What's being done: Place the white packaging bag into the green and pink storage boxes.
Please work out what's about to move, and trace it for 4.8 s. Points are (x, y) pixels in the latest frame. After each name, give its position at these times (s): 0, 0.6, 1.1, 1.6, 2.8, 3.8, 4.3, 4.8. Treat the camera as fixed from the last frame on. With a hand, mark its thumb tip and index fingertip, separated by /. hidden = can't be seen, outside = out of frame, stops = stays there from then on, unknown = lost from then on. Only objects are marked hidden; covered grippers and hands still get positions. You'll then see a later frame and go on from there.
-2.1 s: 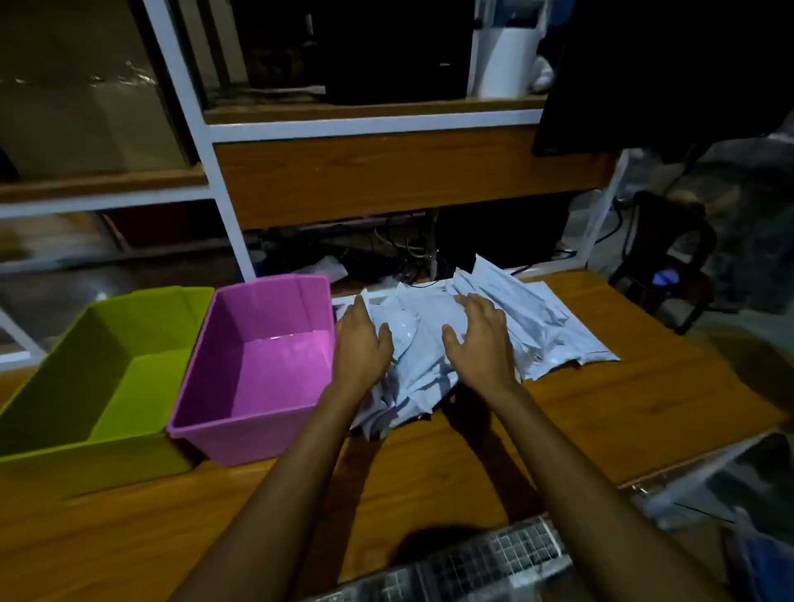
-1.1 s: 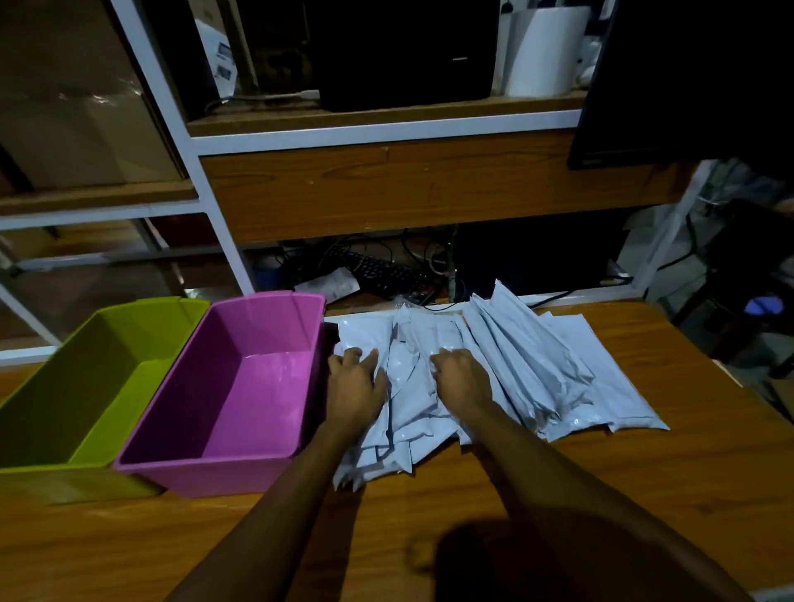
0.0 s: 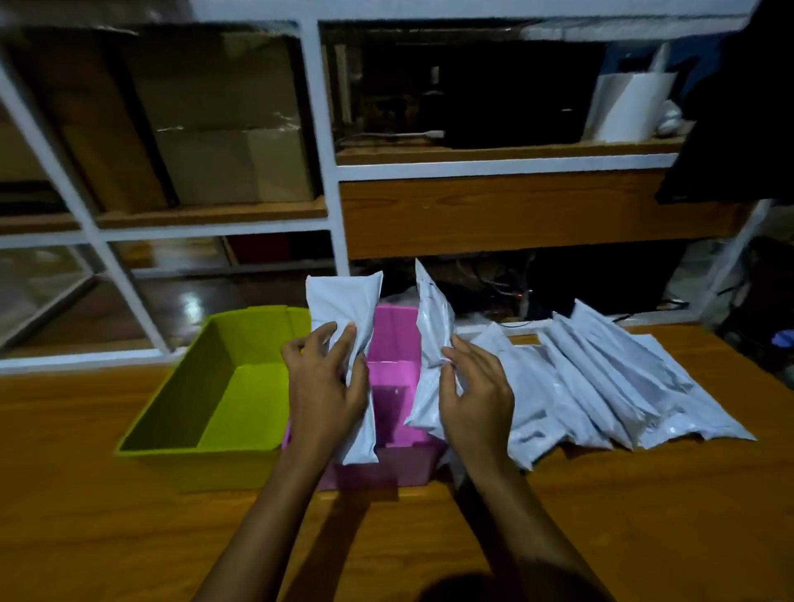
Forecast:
white packaging bag: (349, 362) (194, 364) (228, 409) (228, 417) (225, 405) stops
white packaging bag: (433, 351) (259, 334) (266, 403) (279, 418) (273, 389) stops
white packaging bag: hidden hidden hidden hidden hidden (626, 355) (622, 350) (610, 338)
left hand: (359, 358)/(353, 332) (199, 349)/(204, 352) (243, 412)/(244, 398) (244, 429)/(248, 386) (309, 471)/(306, 417) (511, 357)/(495, 340) (490, 343)/(486, 350) (515, 352)/(483, 350)
right hand: (448, 366)/(444, 351) (272, 335)/(270, 324) (261, 406)/(268, 398) (280, 437)/(284, 393) (351, 471)/(387, 415) (588, 376)/(604, 356) (619, 342)/(623, 347) (606, 329)/(603, 331)

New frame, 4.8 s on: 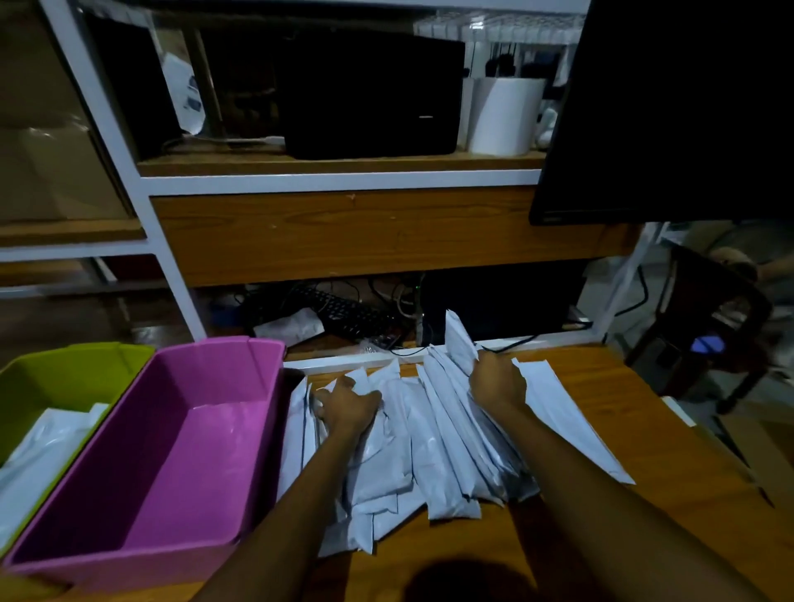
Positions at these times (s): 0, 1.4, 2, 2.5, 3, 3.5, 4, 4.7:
white packaging bag: (350, 410) (124, 435) (189, 474) (192, 479) (170, 483) (173, 472) stops
white packaging bag: (481, 379) (198, 444) (225, 465) (250, 470) (225, 472) (230, 464) stops
left hand: (381, 395)/(355, 389) (137, 431)/(138, 399) (193, 463)/(197, 430) (189, 502)/(213, 459) (173, 489)/(186, 453) (142, 545)/(153, 472) outside/(253, 555) (375, 411)/(365, 386)
right hand: (480, 368)/(480, 369) (204, 415)/(235, 352) (230, 431)/(232, 407) (248, 493)/(240, 424) (220, 465)/(228, 406) (168, 566)/(208, 497) outside/(398, 601) (486, 416)/(497, 397)

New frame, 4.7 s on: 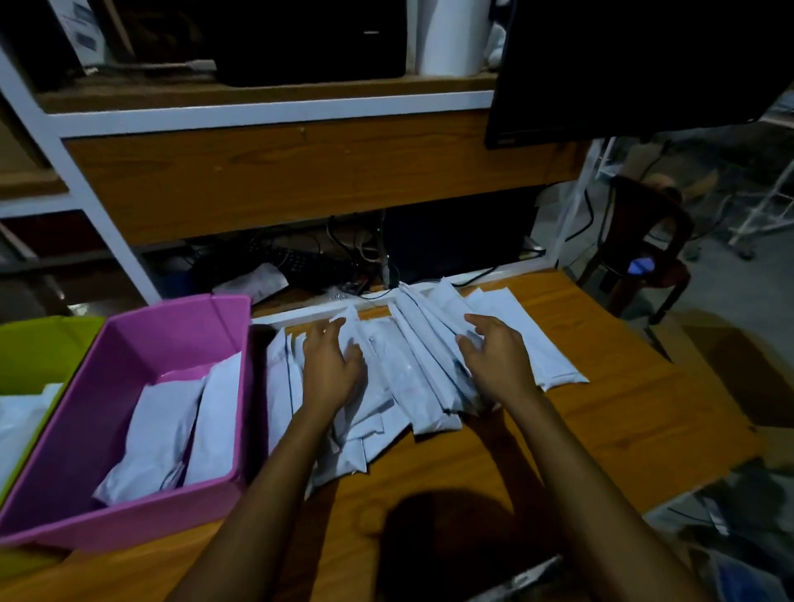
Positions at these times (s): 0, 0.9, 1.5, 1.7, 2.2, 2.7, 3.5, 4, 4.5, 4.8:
white packaging bag: (351, 366) (358, 362) (342, 314) (328, 310) (246, 458) outside outside (14, 457) (29, 469) (7, 467)
white packaging bag: (462, 333) (463, 329) (435, 308) (433, 311) (401, 455) outside outside (25, 458) (56, 458) (37, 461)
left hand: (354, 347)/(341, 327) (381, 343)/(351, 327) (359, 310)/(340, 276) (346, 311)/(329, 270) (271, 461)/(242, 388) outside outside outside/(3, 429) (10, 470)/(17, 413) outside
right hand: (460, 336)/(468, 318) (426, 324)/(425, 319) (422, 302)/(452, 278) (417, 309)/(455, 281) (369, 460)/(424, 398) outside/(134, 536) outside (14, 478)/(34, 405) (47, 488)/(57, 414) (24, 486)/(42, 402)

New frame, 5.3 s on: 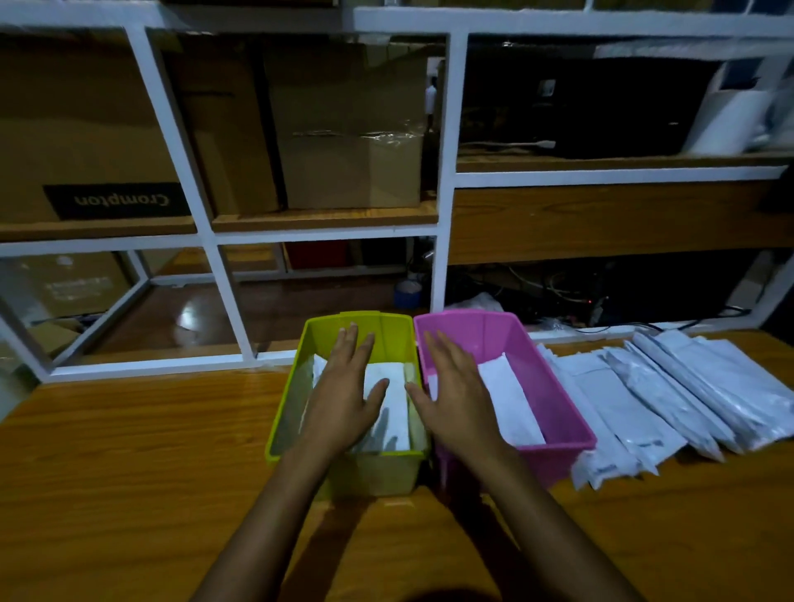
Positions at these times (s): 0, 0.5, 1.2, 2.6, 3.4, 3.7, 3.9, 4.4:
white packaging bag: hidden hidden (776, 392) (680, 384) (702, 324) (687, 320) (677, 340) (612, 419)
white packaging bag: hidden hidden outside (727, 379) (771, 329) (768, 340) (761, 356) (686, 422)
left hand: (390, 375)/(373, 329) (601, 549)/(564, 470) (743, 433)/(712, 384) (693, 388)/(659, 364) (688, 323)/(685, 313) (682, 331)/(671, 308) (667, 352)/(658, 325) (592, 420)/(578, 388)
right hand: (406, 379)/(428, 330) (681, 575)/(689, 498) outside (712, 392)/(699, 373) (767, 327)/(761, 310) (765, 337)/(776, 311) (755, 353)/(764, 330) (672, 420)/(677, 384)

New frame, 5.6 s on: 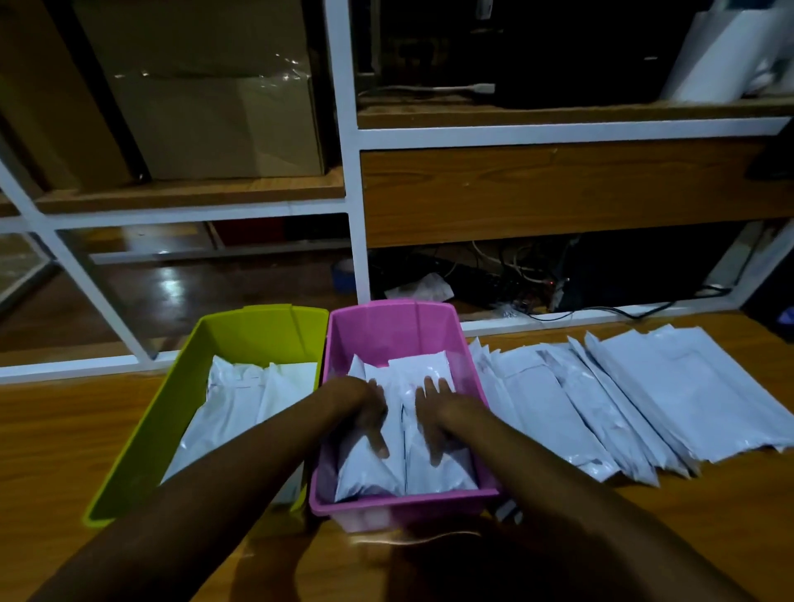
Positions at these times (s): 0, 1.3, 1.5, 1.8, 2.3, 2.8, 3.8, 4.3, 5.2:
white packaging bag: hidden hidden hidden (646, 401) (646, 401) (646, 401) (632, 351) (627, 367) (339, 474)
white packaging bag: hidden hidden hidden (671, 387) (671, 387) (671, 387) (689, 375) (745, 399) (496, 512)
left hand: (389, 448)/(374, 412) (580, 463)/(548, 388) (671, 520)/(634, 443) (719, 485)/(690, 422) (689, 374)/(671, 359) (672, 401)/(629, 362) (629, 355)/(625, 330) (621, 375)/(623, 344) (346, 478)/(357, 417)
right hand: (440, 457)/(419, 381) (636, 496)/(646, 421) (762, 559)/(767, 481) outside (744, 407)/(744, 380) (651, 385)/(649, 355) (653, 364)/(666, 333) (700, 384)/(742, 340) (448, 495)/(492, 403)

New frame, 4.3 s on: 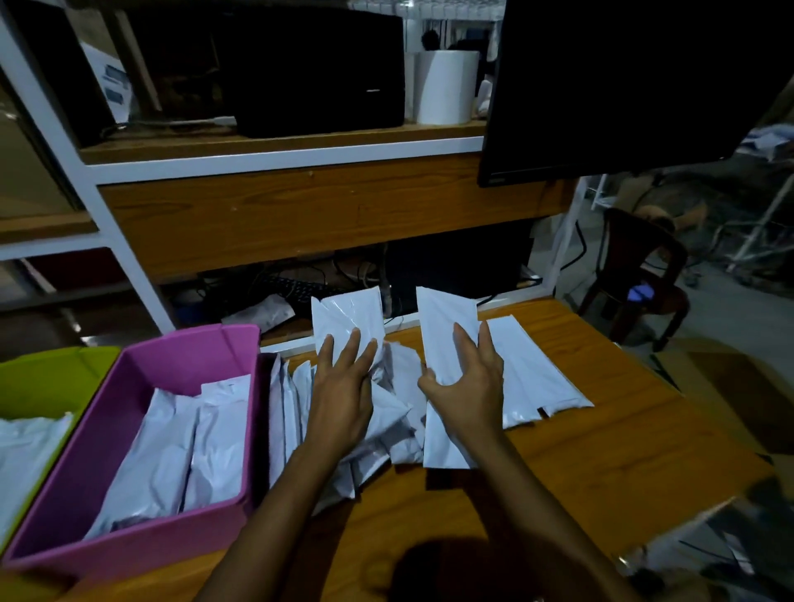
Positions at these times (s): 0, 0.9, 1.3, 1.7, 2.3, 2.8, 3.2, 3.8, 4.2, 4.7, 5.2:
white packaging bag: (354, 362) outside outside outside outside outside outside outside hidden hidden hidden
white packaging bag: (450, 375) (79, 529) outside (11, 489) (45, 484) (33, 476) (33, 476) (33, 476) (33, 476) hidden hidden
left hand: (362, 371)/(372, 342) outside/(8, 458) outside outside (10, 522)/(4, 448) outside outside outside (392, 492)/(390, 436) (440, 376)/(425, 350) (462, 390)/(425, 358)
right hand: (424, 368)/(458, 324) (62, 522)/(122, 420) outside outside/(30, 472) (46, 537)/(60, 443) outside/(3, 394) outside outside (445, 500)/(472, 445) (483, 381)/(496, 354) (463, 396)/(469, 369)

